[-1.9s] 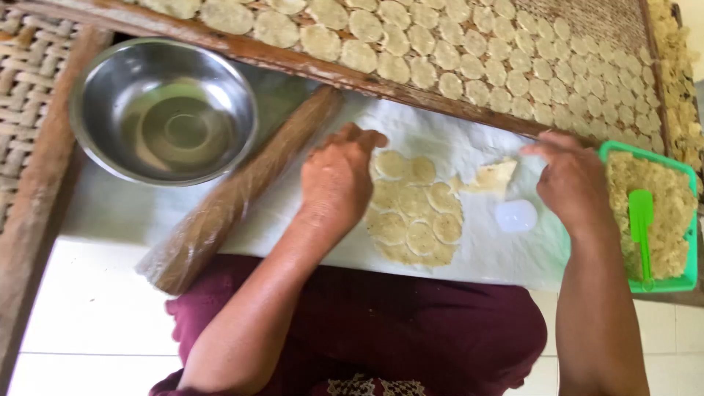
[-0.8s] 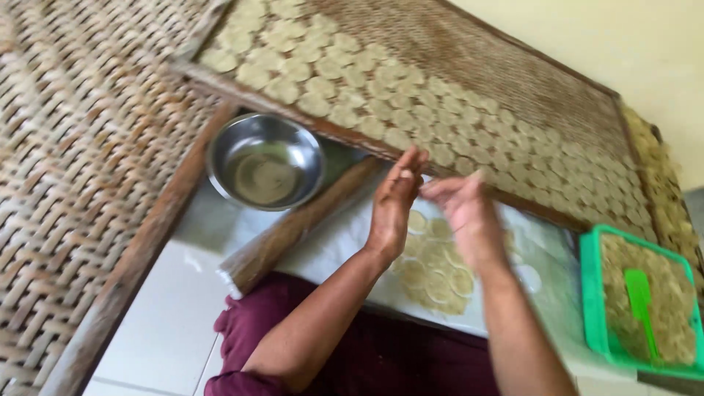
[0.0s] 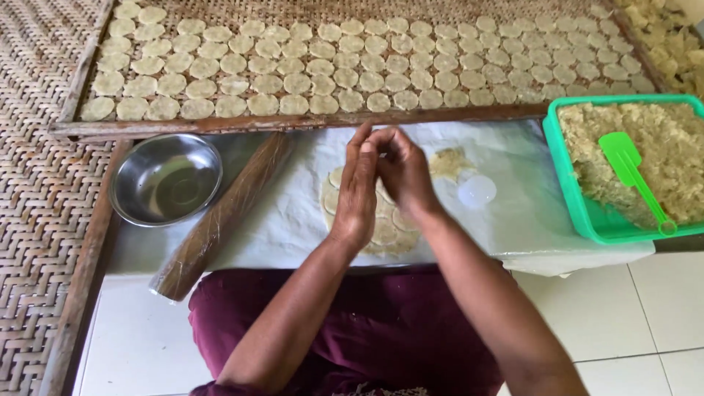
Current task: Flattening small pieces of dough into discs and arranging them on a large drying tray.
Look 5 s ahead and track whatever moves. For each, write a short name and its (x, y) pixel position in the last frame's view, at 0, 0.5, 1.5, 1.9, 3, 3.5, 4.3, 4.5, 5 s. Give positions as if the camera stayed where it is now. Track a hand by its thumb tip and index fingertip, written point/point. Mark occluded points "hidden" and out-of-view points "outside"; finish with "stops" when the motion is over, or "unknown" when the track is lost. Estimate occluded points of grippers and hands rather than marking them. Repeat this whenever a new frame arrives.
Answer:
small dough scrap: hidden hidden hidden hidden (361, 174) (366, 175) (379, 180) (389, 180) (437, 150)
left hand: (358, 147)/(369, 127) (307, 171)/(324, 144) (323, 181)/(317, 181) (303, 179)/(311, 167) (299, 184)/(311, 173) (299, 187)/(311, 174) stops
right hand: (363, 157)/(362, 153) (409, 147)/(392, 133) (399, 159)/(380, 148) (390, 181)/(358, 179) (377, 178)/(364, 169) (370, 180)/(370, 167) (392, 181)/(383, 170) (403, 176)/(391, 165) (440, 153)/(441, 142)

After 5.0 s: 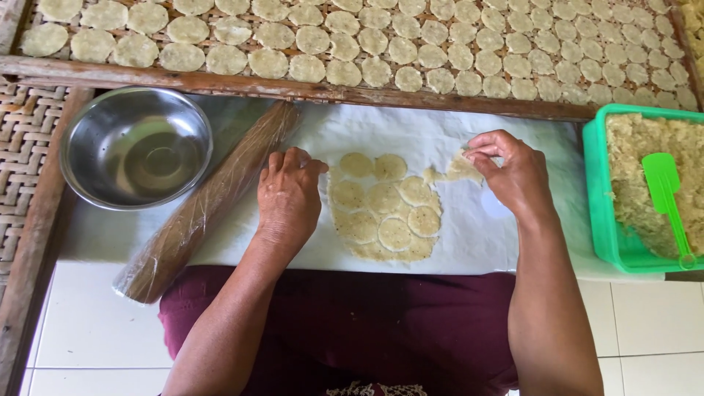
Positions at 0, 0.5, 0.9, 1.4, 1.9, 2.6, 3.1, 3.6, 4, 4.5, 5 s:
right hand: (471, 159)/(473, 147) (477, 159)/(466, 156) (435, 178)/(413, 167) (406, 196)/(385, 179) (410, 196)/(390, 178) (405, 197)/(382, 180) (409, 198)/(385, 183) (410, 196)/(385, 181) (407, 193)/(377, 170) (396, 193)/(384, 179) (390, 191)/(382, 180)

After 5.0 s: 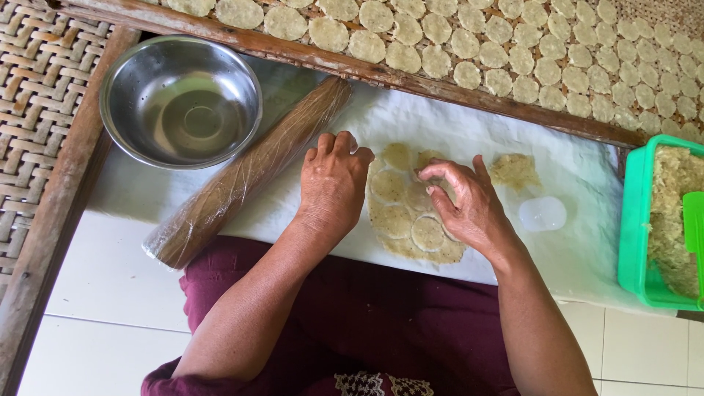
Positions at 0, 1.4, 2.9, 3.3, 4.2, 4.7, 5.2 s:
left hand: (345, 179)/(365, 158) (345, 177)/(363, 159) (343, 174)/(359, 139) (349, 179)/(373, 151) (359, 199)/(363, 162) (349, 188)/(353, 182) (358, 180)/(357, 175)
right hand: (432, 190)/(426, 176) (420, 186)/(421, 180) (511, 185)/(518, 181) (513, 181)/(526, 165) (514, 183)/(518, 166) (513, 181)/(516, 165) (509, 181)/(512, 164)

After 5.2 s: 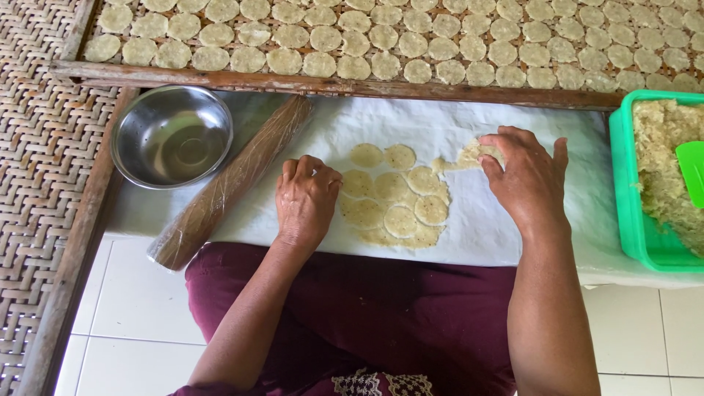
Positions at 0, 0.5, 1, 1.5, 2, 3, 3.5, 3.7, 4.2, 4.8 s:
ragged strip of dough trimmings: hidden hidden hidden (346, 220) (346, 219) (387, 242) (387, 239) (394, 242) (413, 247) (455, 252)
left hand: (334, 183)/(334, 179) (325, 206)/(332, 200) (338, 210)/(339, 193) (339, 226)/(333, 218) (337, 222)/(331, 215) (312, 208)/(319, 192) (309, 208)/(318, 193) (310, 208)/(319, 194) (311, 210)/(320, 196) (316, 212)/(325, 198)
right hand: (483, 161)/(484, 145) (483, 162)/(484, 145) (483, 164)/(484, 145) (462, 168)/(458, 153) (358, 223)/(350, 212) (393, 243)/(384, 232) (389, 243)/(375, 226) (384, 255)/(381, 237) (414, 268)/(409, 256) (462, 276)/(465, 265)

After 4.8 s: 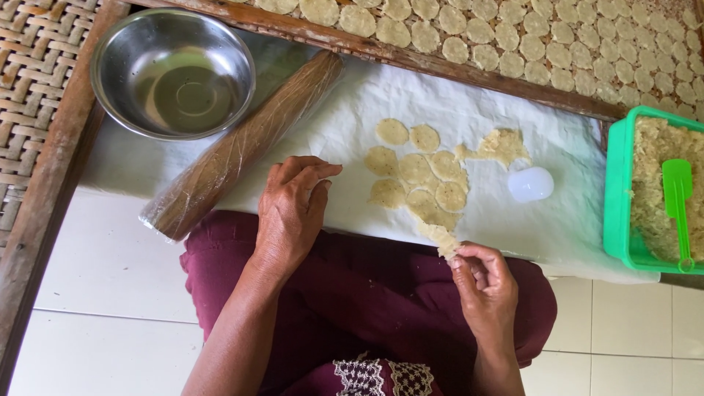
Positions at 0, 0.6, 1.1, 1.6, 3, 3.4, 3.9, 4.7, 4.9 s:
ragged strip of dough trimmings: (441, 239) (447, 254) (458, 230) (444, 215) (501, 164) (501, 164) hidden hidden hidden
left hand: (323, 185)/(336, 170) (325, 187)/(337, 171) (354, 219)/(382, 200) (356, 218)/(382, 199) (386, 105)/(416, 95) (359, 104)/(388, 89) (389, 146)/(399, 138) (362, 82)/(370, 49) (318, 44)/(323, 4)
right hand: (453, 264)/(459, 253) (457, 271)/(468, 263) (478, 243)/(484, 234) (436, 231)/(449, 220) (527, 148)/(531, 119) (543, 145)/(530, 136) (440, 27)/(441, 35) outside (326, 51)/(317, 20)

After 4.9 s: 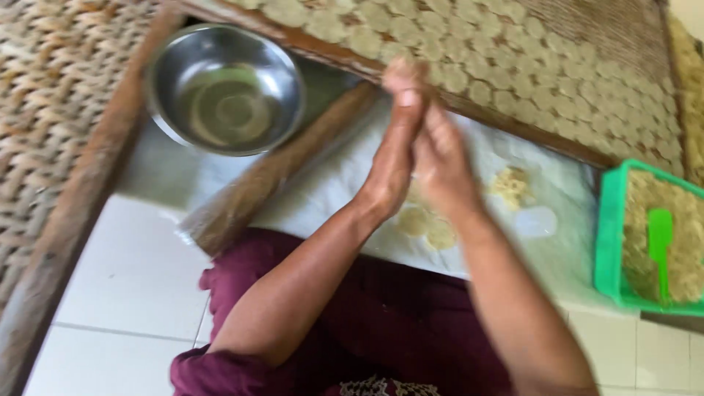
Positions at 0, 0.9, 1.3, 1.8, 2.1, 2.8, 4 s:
left hand: (405, 93)/(402, 53) (434, 120)/(455, 88) (437, 131)/(453, 103) (446, 134)/(451, 107) (454, 132)/(455, 106) (454, 126)/(454, 114) (450, 126)/(454, 120)
right hand: (420, 104)/(408, 72) (481, 235)/(476, 198) (466, 274)/(443, 253) (466, 285)/(459, 276) (525, 274)/(519, 264) (546, 202)/(537, 197) (532, 207)/(535, 205)

